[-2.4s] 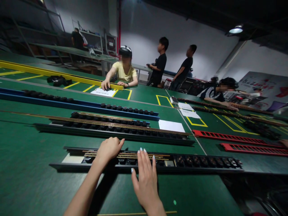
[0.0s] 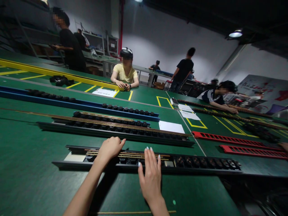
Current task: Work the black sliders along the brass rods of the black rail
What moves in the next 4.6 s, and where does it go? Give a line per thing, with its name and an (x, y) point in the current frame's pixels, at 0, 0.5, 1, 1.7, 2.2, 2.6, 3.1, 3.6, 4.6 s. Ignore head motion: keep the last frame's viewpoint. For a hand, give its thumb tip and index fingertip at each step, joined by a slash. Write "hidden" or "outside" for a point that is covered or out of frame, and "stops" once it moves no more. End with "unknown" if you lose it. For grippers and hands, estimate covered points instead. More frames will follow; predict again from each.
right hand: (142, 163)/(145, 150) (143, 162)/(148, 148) (144, 161)/(151, 148) (147, 160)/(156, 148) (149, 159)/(159, 148) (149, 159)/(161, 147) (149, 160)/(160, 148) (146, 160)/(156, 148) (140, 164)/(150, 149)

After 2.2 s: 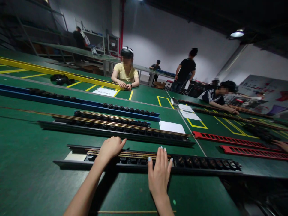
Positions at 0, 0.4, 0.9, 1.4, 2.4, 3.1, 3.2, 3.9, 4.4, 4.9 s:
right hand: (151, 159)/(161, 148) (151, 159)/(163, 148) (151, 160)/(162, 148) (148, 161)/(158, 148) (142, 164)/(152, 149) (138, 166)/(144, 150) (138, 166)/(144, 150) (135, 169)/(140, 151) (134, 170)/(139, 152) (132, 172)/(137, 153)

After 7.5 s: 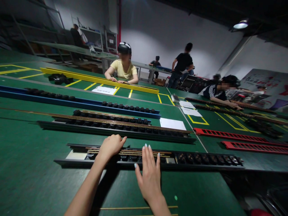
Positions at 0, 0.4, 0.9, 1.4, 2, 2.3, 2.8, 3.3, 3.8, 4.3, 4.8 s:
right hand: (138, 164)/(143, 147) (139, 162)/(147, 147) (141, 161)/(149, 146) (142, 160)/(152, 145) (145, 159)/(159, 146) (147, 158)/(162, 146) (143, 160)/(155, 146) (141, 161)/(149, 147) (138, 163)/(146, 147) (133, 168)/(139, 149) (128, 174)/(134, 152)

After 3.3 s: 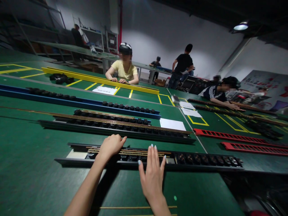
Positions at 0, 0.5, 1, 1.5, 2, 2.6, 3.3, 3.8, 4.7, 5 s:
right hand: (141, 162)/(149, 147) (138, 163)/(146, 147) (134, 168)/(139, 149) (129, 174)/(135, 153) (126, 175)/(131, 154) (122, 174)/(126, 153) (128, 170)/(132, 151) (134, 167)/(140, 149) (145, 160)/(151, 146) (150, 158)/(157, 145)

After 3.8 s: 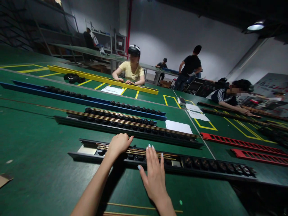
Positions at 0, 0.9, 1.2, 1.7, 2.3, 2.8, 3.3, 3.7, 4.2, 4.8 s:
right hand: (140, 166)/(146, 149) (152, 160)/(158, 146) (156, 158)/(164, 146) (163, 158)/(172, 146) (165, 158)/(173, 146) (162, 158)/(170, 146) (159, 159)/(165, 147) (156, 160)/(161, 147) (150, 162)/(154, 148) (146, 163)/(149, 149)

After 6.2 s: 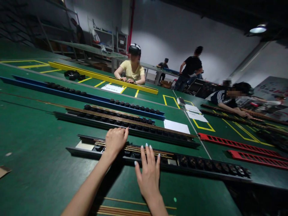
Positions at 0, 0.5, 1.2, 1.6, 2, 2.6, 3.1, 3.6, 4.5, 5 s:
left hand: (129, 130)/(125, 135) (136, 158)/(140, 145) (137, 160)/(137, 145) (131, 161)/(134, 146) (131, 160)/(131, 145) (127, 156)/(123, 142) (122, 154)/(117, 140) (116, 151)/(109, 138) (111, 148)/(101, 137) (113, 149)/(106, 136)

